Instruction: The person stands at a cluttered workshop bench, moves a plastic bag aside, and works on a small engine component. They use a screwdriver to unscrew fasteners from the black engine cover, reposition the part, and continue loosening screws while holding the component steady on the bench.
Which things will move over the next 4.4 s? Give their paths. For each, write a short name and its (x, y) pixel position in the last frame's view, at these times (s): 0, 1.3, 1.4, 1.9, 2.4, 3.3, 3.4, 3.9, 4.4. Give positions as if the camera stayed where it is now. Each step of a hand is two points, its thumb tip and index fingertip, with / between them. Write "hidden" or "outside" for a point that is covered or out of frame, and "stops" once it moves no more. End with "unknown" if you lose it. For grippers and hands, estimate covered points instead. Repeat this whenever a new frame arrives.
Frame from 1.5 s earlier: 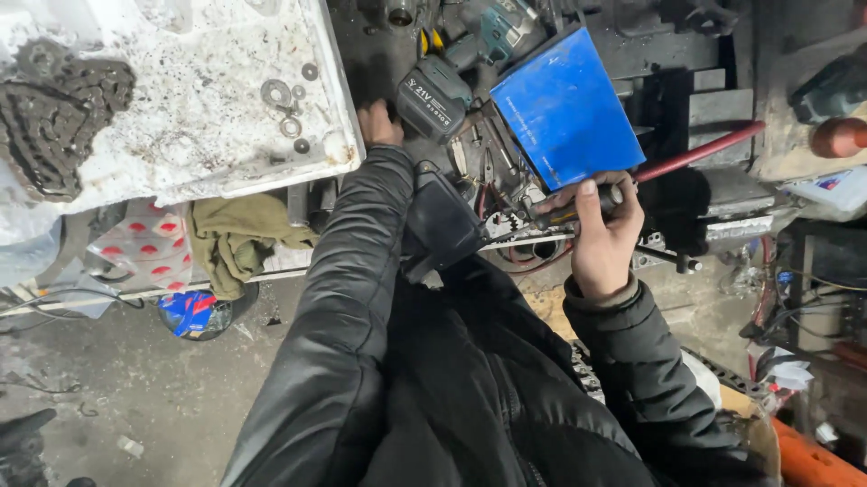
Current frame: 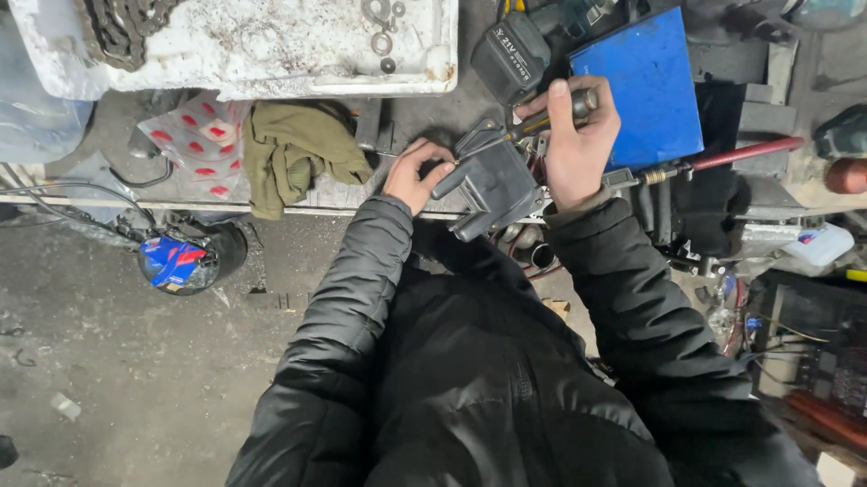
dark-handled screwdriver: (531, 126) (515, 132) (516, 127) (548, 144) (525, 140) (519, 143) (518, 144) (512, 145) (511, 146)
left hand: (450, 168)/(448, 160) (440, 159)/(447, 148) (436, 159)/(443, 149) (430, 166)/(431, 158) (459, 173)/(458, 163) stops
right hand: (556, 82)/(556, 94) (522, 106)/(529, 102) (526, 102)/(534, 99) (594, 109)/(590, 108) (567, 105)/(556, 112) (555, 105)/(546, 116) (554, 104)/(546, 115) (547, 107)/(540, 116) (546, 107)/(539, 116)

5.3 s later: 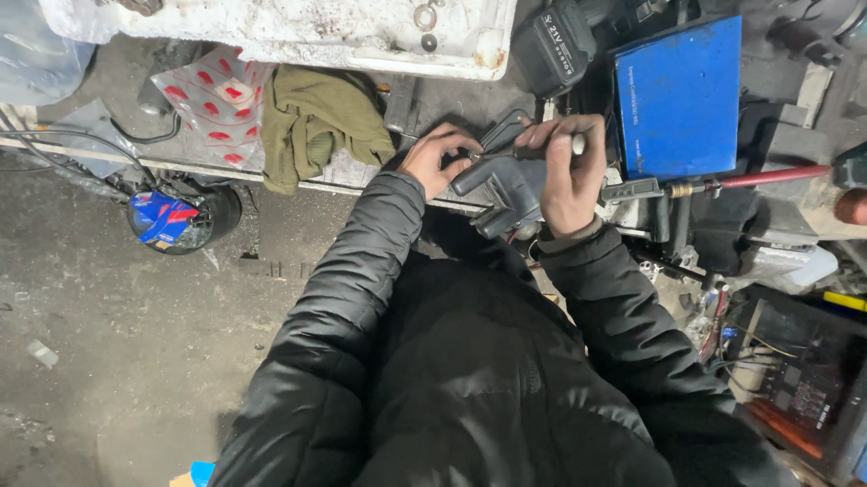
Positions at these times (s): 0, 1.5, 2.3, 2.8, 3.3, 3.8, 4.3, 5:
dark-handled screwdriver: (526, 152) (508, 162) (509, 163) (507, 146) (503, 149) (497, 154) (490, 151) (493, 146)
black plastic engine cover: (507, 179) (495, 178) (497, 180) (496, 178) (495, 182) (489, 182) stops
right hand: (551, 133)/(551, 135) (529, 169)/(544, 140) (516, 171)/(535, 146) (519, 146)/(532, 116) (504, 154)/(506, 112) (494, 175)/(498, 135) (485, 173)/(502, 144) (494, 161)/(500, 143)

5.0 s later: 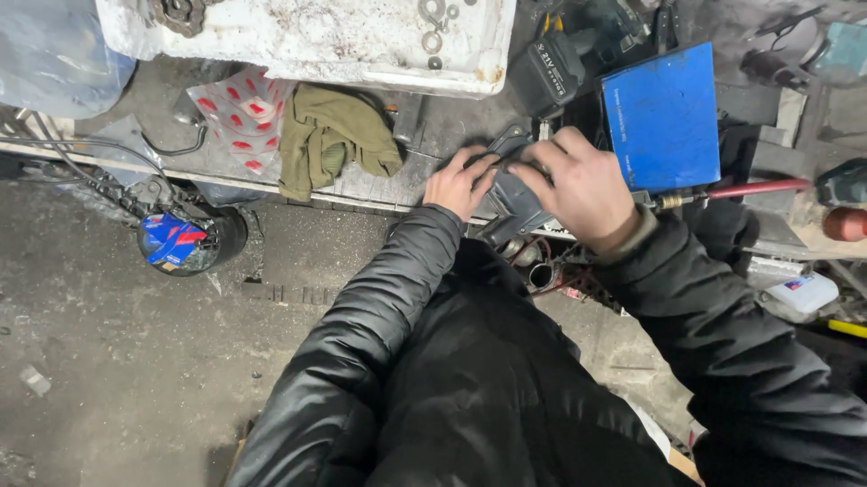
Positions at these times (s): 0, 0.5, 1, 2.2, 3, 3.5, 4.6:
right hand: (518, 176)/(523, 160) (526, 178)/(535, 131) (509, 172)/(538, 155) (513, 182)/(533, 155) (510, 177)/(543, 162) (520, 179)/(524, 149) (505, 166)/(538, 154)

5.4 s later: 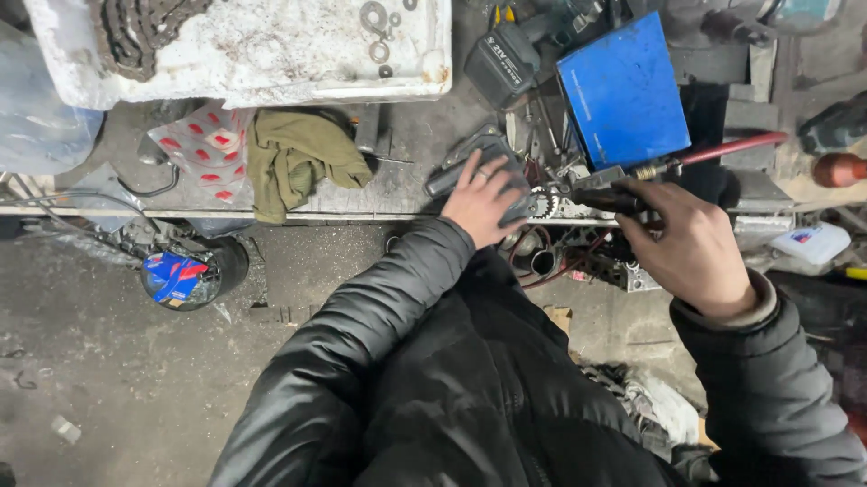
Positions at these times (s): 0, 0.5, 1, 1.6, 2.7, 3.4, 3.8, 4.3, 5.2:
dark-handled screwdriver: (589, 198) (594, 211) (585, 205) (579, 202) (569, 218) (578, 203) (575, 205) (564, 219) (571, 206)
left hand: (517, 221)/(519, 187) (531, 210)/(535, 196) (531, 207)/(534, 195) (532, 206)/(538, 184) (527, 202)/(536, 184) (530, 200)/(532, 182) (524, 215)/(535, 176) (529, 205)/(536, 182) (527, 203)/(534, 182)
right hand: (619, 217)/(625, 179) (620, 236)/(626, 203) (611, 230)/(615, 198) (599, 224)/(601, 191) (565, 248)/(571, 216) (594, 214)/(618, 204) (593, 231)/(604, 198) (581, 257)/(577, 222) (575, 231)/(600, 202)

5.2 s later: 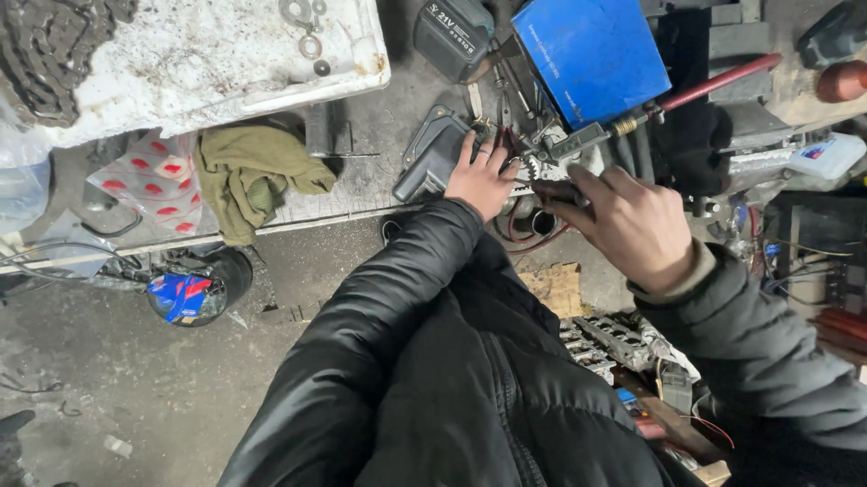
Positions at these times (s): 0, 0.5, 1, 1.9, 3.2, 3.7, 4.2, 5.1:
dark-handled screwdriver: (546, 187) (550, 181) (550, 170) (547, 179) (538, 174) (554, 162) (540, 161) (533, 177)
black plastic engine cover: (444, 157) (443, 157) (442, 162) (441, 163) (437, 177) (447, 168) (432, 169) (435, 134)
left hand: (511, 184)/(515, 160) (508, 179)/(513, 158) (505, 178)/(511, 156) (513, 184)/(510, 155) (503, 173)/(506, 148) (509, 170)/(509, 136) (505, 181)/(493, 122) (493, 200)/(502, 174)
right hand: (554, 213)/(575, 178) (559, 203)/(574, 166) (565, 185)/(594, 170) (551, 198)/(599, 196) (555, 191)/(567, 181) (548, 173)/(580, 165) (556, 172)/(569, 156) (498, 220)/(531, 204)

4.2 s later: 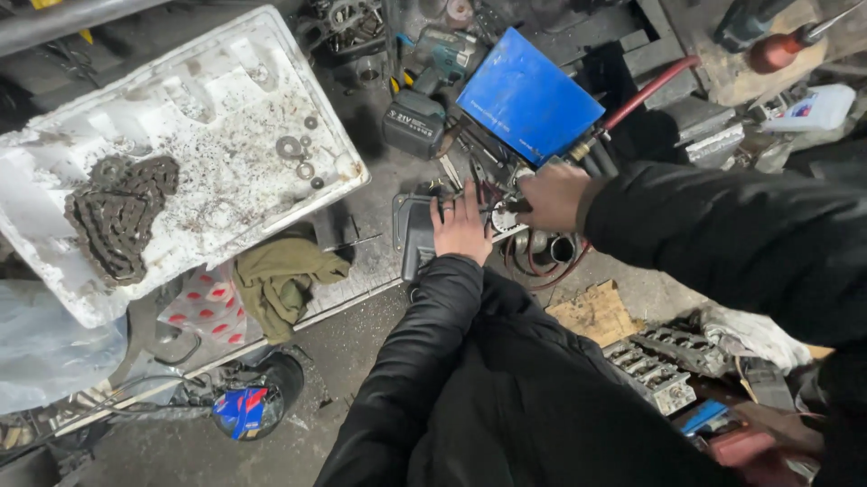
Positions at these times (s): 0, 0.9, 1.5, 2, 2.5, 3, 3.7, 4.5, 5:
dark-handled screwdriver: (515, 206) (517, 219) (496, 277) (506, 277) (479, 294) (502, 284) stops
black plastic engine cover: (424, 234) (421, 203) (408, 272) (427, 282) (425, 292) (431, 295) (438, 300) (439, 298) (445, 292)
left hand: (491, 229)/(467, 182) (488, 247)/(489, 223) (454, 281)/(422, 233) (452, 290)/(421, 250) (442, 294)/(425, 250) (444, 286)/(435, 247) (451, 274)/(452, 255) stops
right hand: (532, 212)/(540, 196) (495, 264)/(523, 243) (506, 297)/(507, 276) (523, 299)/(513, 276) (509, 309)/(490, 285) (513, 301)/(509, 279) (510, 303)/(506, 280) (509, 305)/(506, 282) (508, 299)/(501, 308)

